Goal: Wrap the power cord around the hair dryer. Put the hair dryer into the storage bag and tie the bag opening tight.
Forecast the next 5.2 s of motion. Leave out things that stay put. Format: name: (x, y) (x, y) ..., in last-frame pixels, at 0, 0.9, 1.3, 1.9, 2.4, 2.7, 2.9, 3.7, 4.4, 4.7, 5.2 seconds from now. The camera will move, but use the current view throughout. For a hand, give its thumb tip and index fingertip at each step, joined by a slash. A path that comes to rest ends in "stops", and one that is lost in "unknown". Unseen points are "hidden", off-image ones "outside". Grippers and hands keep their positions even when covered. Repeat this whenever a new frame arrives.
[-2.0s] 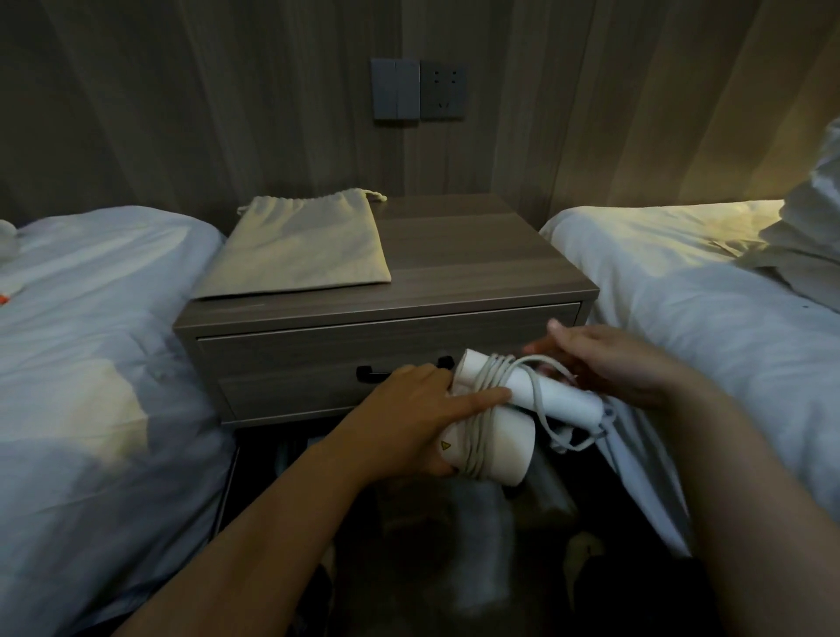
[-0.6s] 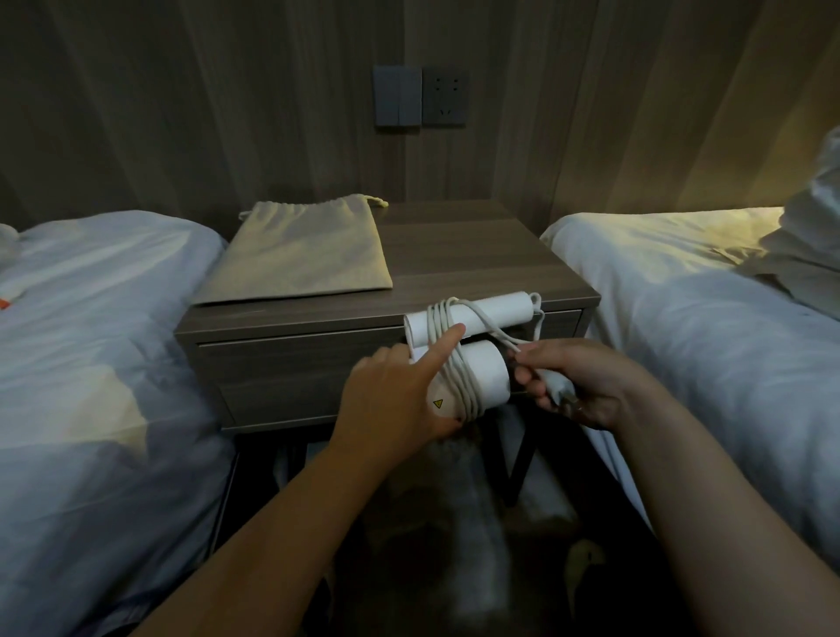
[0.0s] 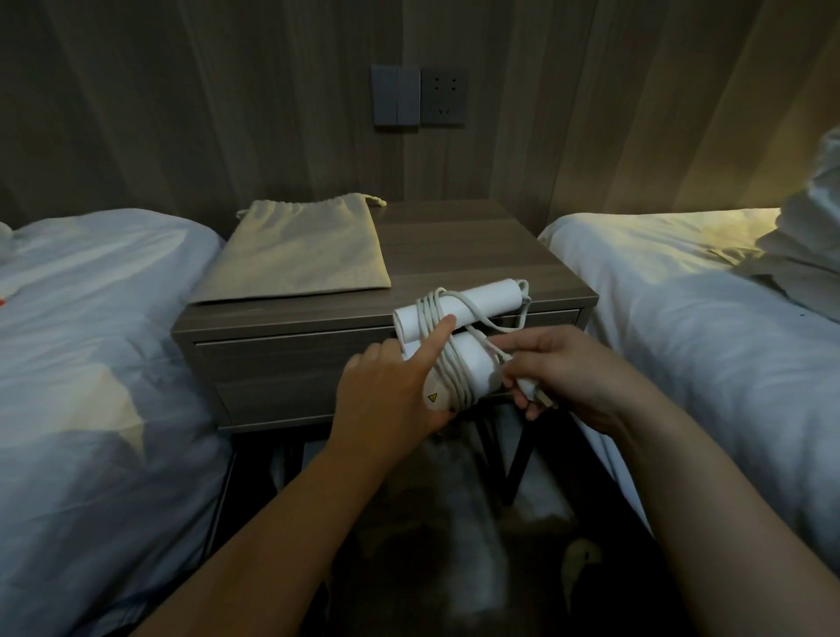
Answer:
white hair dryer with cord: (454, 349) (446, 338) (432, 322) (461, 341) (447, 270) (458, 240) (458, 241) (516, 225) (515, 262) (490, 275) (481, 261)
beige drawstring storage bag: (303, 250) (303, 250) (303, 250) (303, 250) (303, 250) (303, 250) (300, 250) (360, 258) (341, 249) stops
left hand: (461, 401)/(443, 303) (461, 392)/(426, 295) (466, 384)/(409, 286) (478, 389)/(431, 294) (442, 282)/(384, 227) (371, 235)/(359, 218) (393, 238)/(362, 232) (319, 266)/(319, 274) (414, 248)/(421, 263) (433, 245)/(438, 259) (450, 245)/(453, 252)
right hand: (498, 370)/(473, 345) (475, 386)/(465, 373) (484, 362)/(465, 363) (482, 357)/(469, 312) (473, 268)/(460, 237) (477, 229)/(474, 214) (477, 232)/(477, 222) (538, 216)/(531, 207) (557, 236)/(516, 244) (517, 252)/(494, 258) (494, 251)/(485, 240)

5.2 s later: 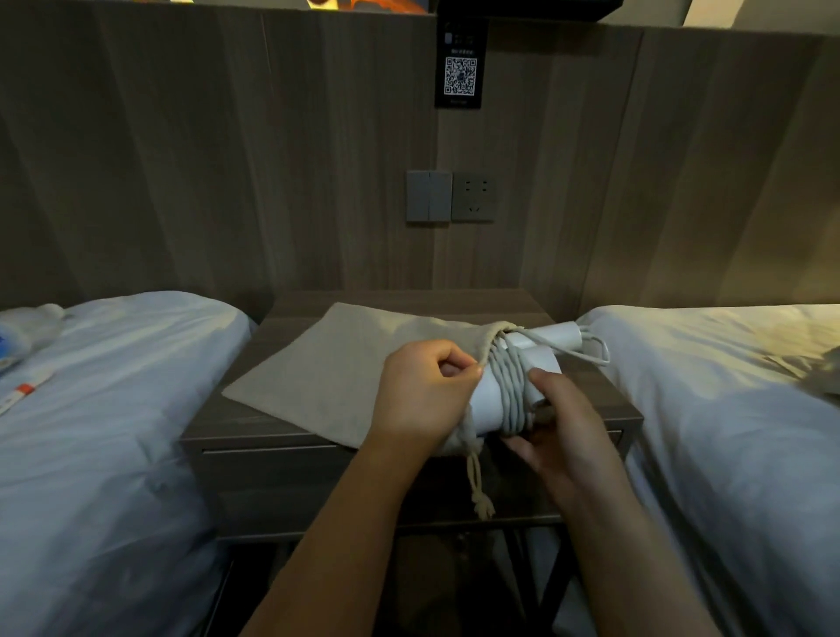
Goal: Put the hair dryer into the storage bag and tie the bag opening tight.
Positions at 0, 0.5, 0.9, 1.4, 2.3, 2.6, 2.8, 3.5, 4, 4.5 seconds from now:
white hair dryer with cord: (509, 381) (501, 380) (499, 383) (498, 372) (466, 356) (453, 365) (449, 367) (435, 388) (432, 386) (429, 382)
beige drawstring storage bag: (357, 370) (372, 367) (377, 364) (366, 363) (331, 360) (323, 360) (325, 359) (393, 330) (399, 331) (402, 327)
left hand: (476, 365)/(479, 376) (477, 411)/(447, 380) (449, 401)/(431, 405) (452, 390)/(434, 417) (437, 381)/(421, 376) (438, 362)/(431, 330) (444, 370)/(428, 336) (389, 369)/(393, 334) (388, 367)/(388, 334) (447, 447)/(401, 321)
right hand: (524, 373)/(514, 356) (519, 350)/(507, 347) (516, 358)/(510, 367) (483, 353)/(501, 369) (446, 347)/(456, 370) (475, 333)/(467, 376) (486, 297)/(480, 316) (488, 441)/(480, 368) (477, 442)/(482, 367) (463, 423)/(478, 369)

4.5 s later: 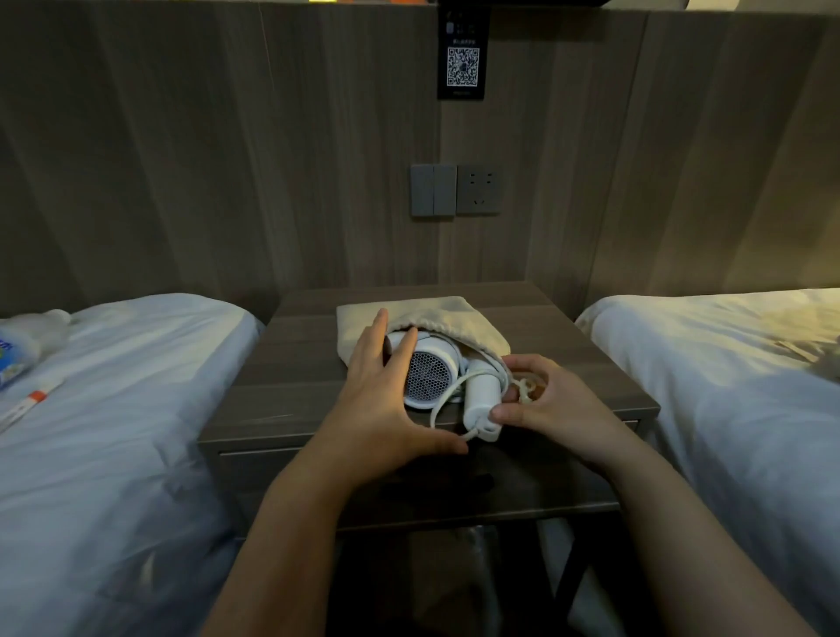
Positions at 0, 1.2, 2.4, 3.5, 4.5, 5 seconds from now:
white hair dryer with cord: (446, 377) (450, 375) (440, 365) (555, 446) hidden hidden
beige drawstring storage bag: (417, 323) (438, 329) (452, 334) (567, 387) (555, 574) (569, 567)
left hand: (468, 442)/(415, 317) (490, 411)/(420, 319) (386, 373)/(391, 366) (467, 352)/(506, 365) (442, 441)/(445, 485) (368, 433)/(386, 457)
right hand: (482, 417)/(493, 363) (511, 372)/(500, 386) (485, 383)/(507, 358) (640, 351)/(621, 358) (668, 457)/(685, 505) (745, 482)/(769, 488)

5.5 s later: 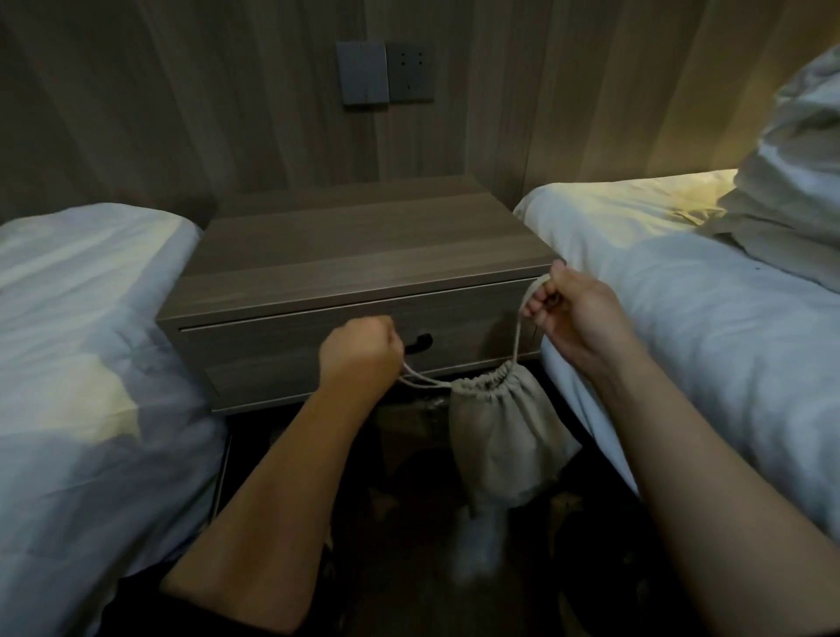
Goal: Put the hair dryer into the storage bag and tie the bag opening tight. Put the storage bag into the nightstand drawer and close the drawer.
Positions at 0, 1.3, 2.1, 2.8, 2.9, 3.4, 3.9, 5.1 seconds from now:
beige drawstring storage bag: (507, 436) (459, 443) (496, 406) (479, 402) (487, 412) (498, 405) (448, 401) (462, 380)
left hand: (394, 329)/(389, 343) (479, 396)/(469, 376) (420, 322)/(427, 341) (407, 333)/(417, 346) (419, 333)/(430, 333) (488, 340)/(488, 334) (418, 306)/(432, 300) (415, 309)/(438, 291)
right hand: (547, 262)/(548, 288) (494, 346)/(488, 337) (511, 322)/(529, 354) (523, 305)/(515, 330) (515, 308)/(509, 337) (536, 267)/(530, 297) (468, 390)/(448, 364) (455, 353)/(506, 255)

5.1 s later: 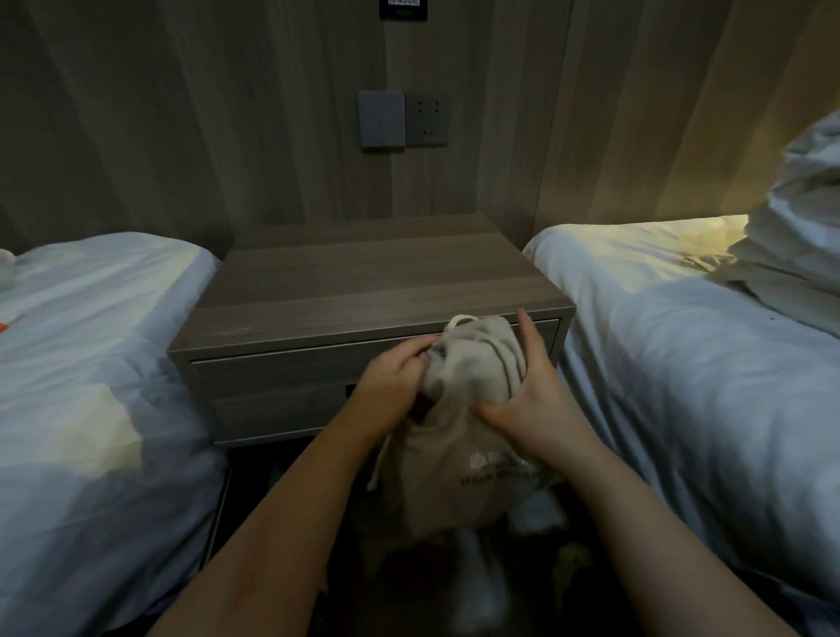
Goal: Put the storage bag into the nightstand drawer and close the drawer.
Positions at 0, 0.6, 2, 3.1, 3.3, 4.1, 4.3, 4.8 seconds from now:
beige drawstring storage bag: (470, 427) (480, 448) (492, 359) (429, 403) (423, 410) (435, 397) (435, 397) hidden
wooden nightstand drawer with black handle: (381, 381) (381, 381) (381, 381) (381, 381) (381, 381) (396, 508) (394, 481) (392, 386)
left hand: (424, 351)/(447, 333) (424, 358)/(435, 358) (388, 324)/(433, 369) (397, 370)/(388, 387) (389, 394)/(386, 406) (453, 470)/(448, 457) (448, 435)/(445, 422) (415, 366)/(399, 294)
right hand: (463, 399)/(516, 301) (482, 413)/(476, 350) (555, 299)/(546, 305) (492, 410)/(508, 420) (488, 415)/(503, 426) (496, 467)/(493, 445) (482, 433)/(484, 422) (454, 363)/(457, 293)

